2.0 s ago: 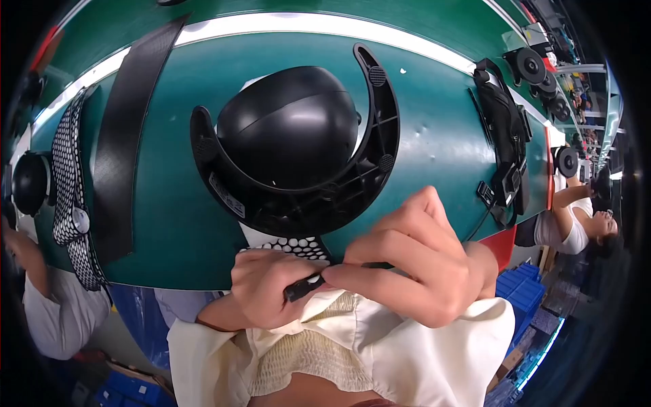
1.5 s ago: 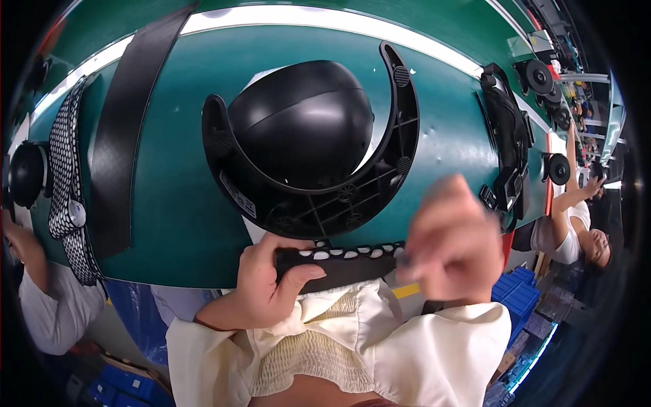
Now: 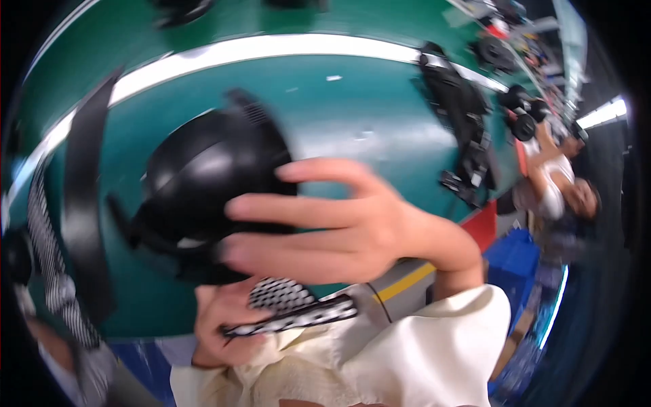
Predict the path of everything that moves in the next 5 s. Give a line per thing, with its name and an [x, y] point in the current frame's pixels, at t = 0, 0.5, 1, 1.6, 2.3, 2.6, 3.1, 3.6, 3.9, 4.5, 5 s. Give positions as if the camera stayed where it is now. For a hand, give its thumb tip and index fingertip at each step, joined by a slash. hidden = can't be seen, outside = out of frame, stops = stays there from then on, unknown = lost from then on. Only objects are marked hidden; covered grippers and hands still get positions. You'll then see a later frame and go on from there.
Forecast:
black round device with crescent base: [212, 188] [198, 201] [204, 202] [205, 204] [209, 193] [213, 203] [200, 199] stops
black round device with crescent base: hidden hidden hidden hidden outside outside outside [378, 8] [390, 43] [388, 73] [388, 73]
black sheet of adhesive pads with white dots: [288, 313] [286, 324] [292, 328] [294, 327] [292, 312] [293, 313] [286, 297] [264, 299] [275, 303] [294, 291] [254, 324]
left hand: [271, 335]/[260, 312] [258, 356]/[255, 330] [285, 355]/[277, 328] [277, 348]/[276, 326] [272, 329]/[273, 308] [268, 328]/[269, 308] [271, 307]/[262, 289] [248, 310]/[237, 298] [261, 316]/[233, 290] [278, 300]/[258, 274] [263, 318]/[270, 305]
right hand: [274, 253]/[252, 250] [296, 279]/[291, 267] [286, 270]/[285, 265] [288, 263]/[279, 254] [288, 248]/[260, 253] [277, 267]/[264, 265] outside [455, 8]/outside [464, 37]/[401, 7] [437, 167]/[426, 111] [290, 333]/[272, 319]

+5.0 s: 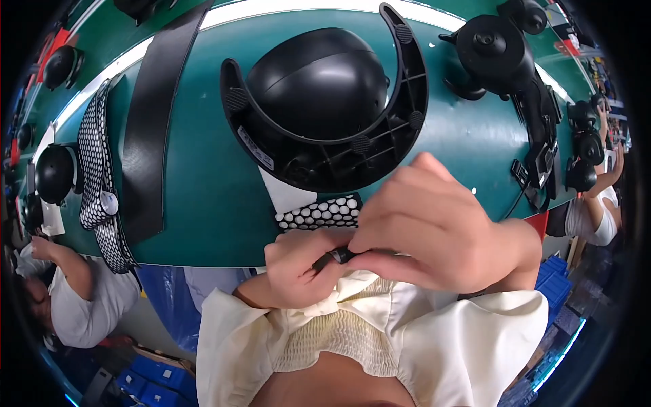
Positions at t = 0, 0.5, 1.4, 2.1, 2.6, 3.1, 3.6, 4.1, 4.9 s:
black round device with crescent base: [325, 107] [325, 107] [325, 107] [325, 107] [325, 107] [325, 107] [315, 105] [300, 110] hidden
black sheet of adhesive pads with white dots: [336, 252] [328, 244] [334, 242] [341, 244] [350, 252] [349, 252] [357, 240] [362, 241] [342, 236]
left hand: [340, 252]/[357, 236] [342, 247]/[334, 231] [348, 253]/[344, 236] [357, 249]/[345, 235] [366, 258]/[366, 221] [364, 271]/[357, 244] [350, 240]/[327, 175] [348, 244]/[331, 188] [331, 227]/[311, 177]
right hand: [374, 268]/[368, 243] [366, 243]/[351, 223] [381, 255]/[364, 227] [389, 249]/[368, 217] [391, 245]/[385, 227] [370, 250]/[357, 228] [345, 166]/[336, 159] [343, 177]/[340, 164] [419, 115]/[438, 85]

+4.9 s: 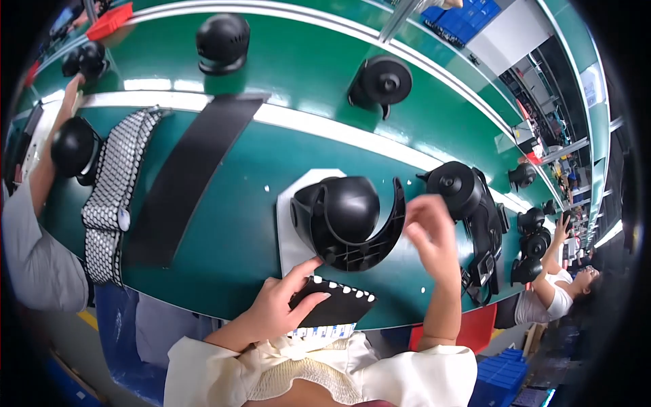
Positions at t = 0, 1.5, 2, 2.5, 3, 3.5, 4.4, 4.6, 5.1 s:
black round device with crescent base: [222, 44] [222, 44] [306, 30] [358, 230] [371, 213] [371, 213] [348, 215] [341, 213] [334, 213]
black sheet of adhesive pads with white dots: [334, 303] [297, 289] [295, 291] [331, 309] [333, 297] [331, 304] [333, 288] stops
small round black rubber pad: hidden hidden hidden hidden hidden hidden [369, 170] [336, 162] [322, 167]
left hand: [326, 297]/[320, 262] [281, 273]/[282, 252] [273, 273]/[273, 263] [317, 299]/[315, 293] [303, 302]/[286, 283] [324, 301]/[316, 292] [334, 293]/[325, 281] [335, 279]/[322, 275] [332, 270]/[319, 272]
right hand: [394, 233]/[409, 216] [270, 76]/[231, 37] [302, 56]/[345, 27] [358, 253]/[369, 179] [374, 315]/[385, 262] [348, 301]/[352, 288] [371, 212]/[377, 171] [344, 199]/[346, 158] [333, 197]/[334, 160]

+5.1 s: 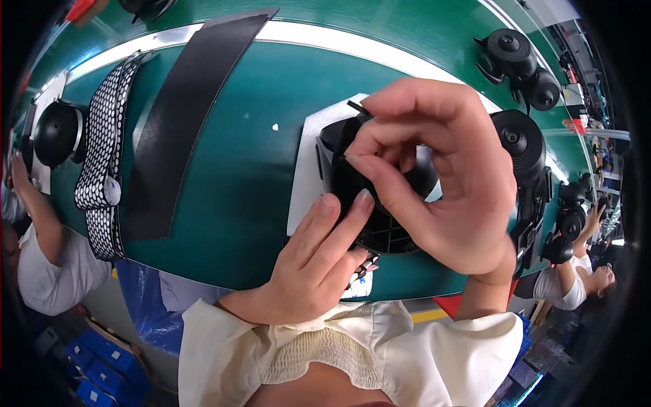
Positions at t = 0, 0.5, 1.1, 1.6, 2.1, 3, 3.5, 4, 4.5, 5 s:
black round device with crescent base: [374, 183] [380, 182] [382, 178] [394, 173] [389, 171] [396, 175] stops
black sheet of adhesive pads with white dots: [361, 269] [365, 270] [349, 271] [344, 272] [344, 270] [360, 304] [371, 306] [360, 311] [361, 286] [373, 288]
small round black rubber pad: [358, 108] [337, 122] [488, 150] hidden hidden hidden hidden hidden hidden hidden
left hand: [363, 251]/[346, 250] [365, 253]/[349, 249] [351, 264]/[336, 259] [345, 265]/[331, 263] [344, 264]/[335, 260] [365, 301]/[355, 284] [371, 292]/[379, 289] [371, 313]/[357, 290] [336, 271]/[339, 248] [350, 280]/[347, 267]
right hand: [374, 159]/[380, 98] [369, 253]/[355, 148] [500, 152]/[491, 147] [479, 157]/[478, 150] [470, 198]/[478, 148] [394, 316]/[409, 289] [410, 315]/[414, 303] [397, 318]/[399, 312] [391, 283]/[420, 248] [442, 327]/[460, 265]

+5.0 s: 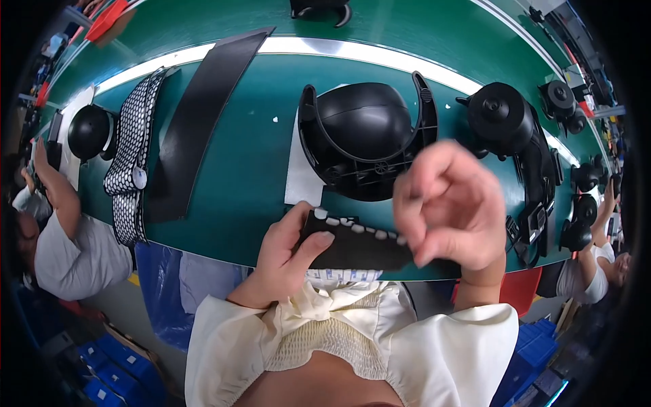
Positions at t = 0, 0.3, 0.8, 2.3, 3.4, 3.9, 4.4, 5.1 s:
black round device with crescent base: [366, 137] [353, 138] [329, 140] [362, 132] [368, 126] [370, 119] stops
black sheet of adhesive pads with white dots: [356, 244] [360, 260] [349, 269] [383, 249] [184, 196] [223, 240] [449, 258] [383, 264]
left hand: [332, 234]/[331, 224] [332, 256]/[335, 238] [332, 268]/[344, 269] [353, 259]/[363, 248] [87, 207]/[89, 194] [174, 250]/[157, 213] [409, 257]/[407, 205] [378, 286]/[363, 194]
right hand: [406, 253]/[403, 177] [353, 182]/[343, 128] [356, 179]/[350, 131] [403, 169]/[403, 162] [368, 179]/[366, 157] [385, 179]/[379, 144] [460, 265]/[526, 196] [419, 256]/[458, 236]

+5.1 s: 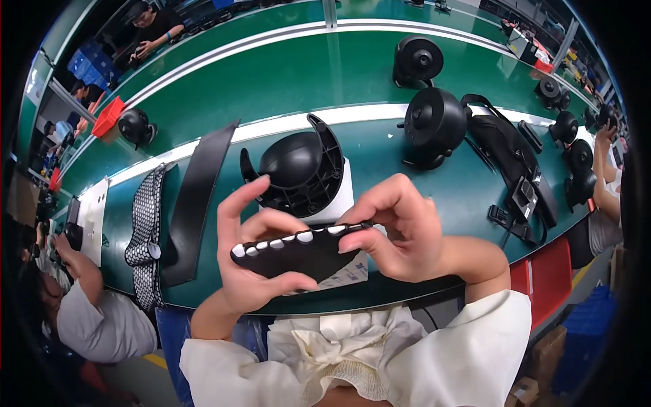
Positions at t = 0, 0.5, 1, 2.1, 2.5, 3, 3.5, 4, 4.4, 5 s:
black sheet of adhesive pads with white dots: [303, 251] [279, 251] [292, 230] [307, 254] [307, 256] [314, 257] [313, 256] [311, 254] [309, 248] [310, 253]
left hand: [314, 276]/[272, 203] [250, 240]/[240, 232] [279, 238]/[264, 230] [293, 258]/[300, 248] [295, 262]/[302, 249] [302, 266]/[306, 255] [303, 260]/[305, 252] [300, 261]/[301, 251] [298, 254]/[298, 241] [311, 262]/[300, 244]
right hand: [339, 244]/[357, 213] [313, 242]/[323, 226] [338, 230]/[342, 209] [336, 211]/[327, 201] [339, 211]/[330, 203] [337, 207]/[326, 208] [336, 199]/[311, 196] [331, 203]/[316, 195] [352, 213]/[325, 190] [327, 256]/[323, 230]

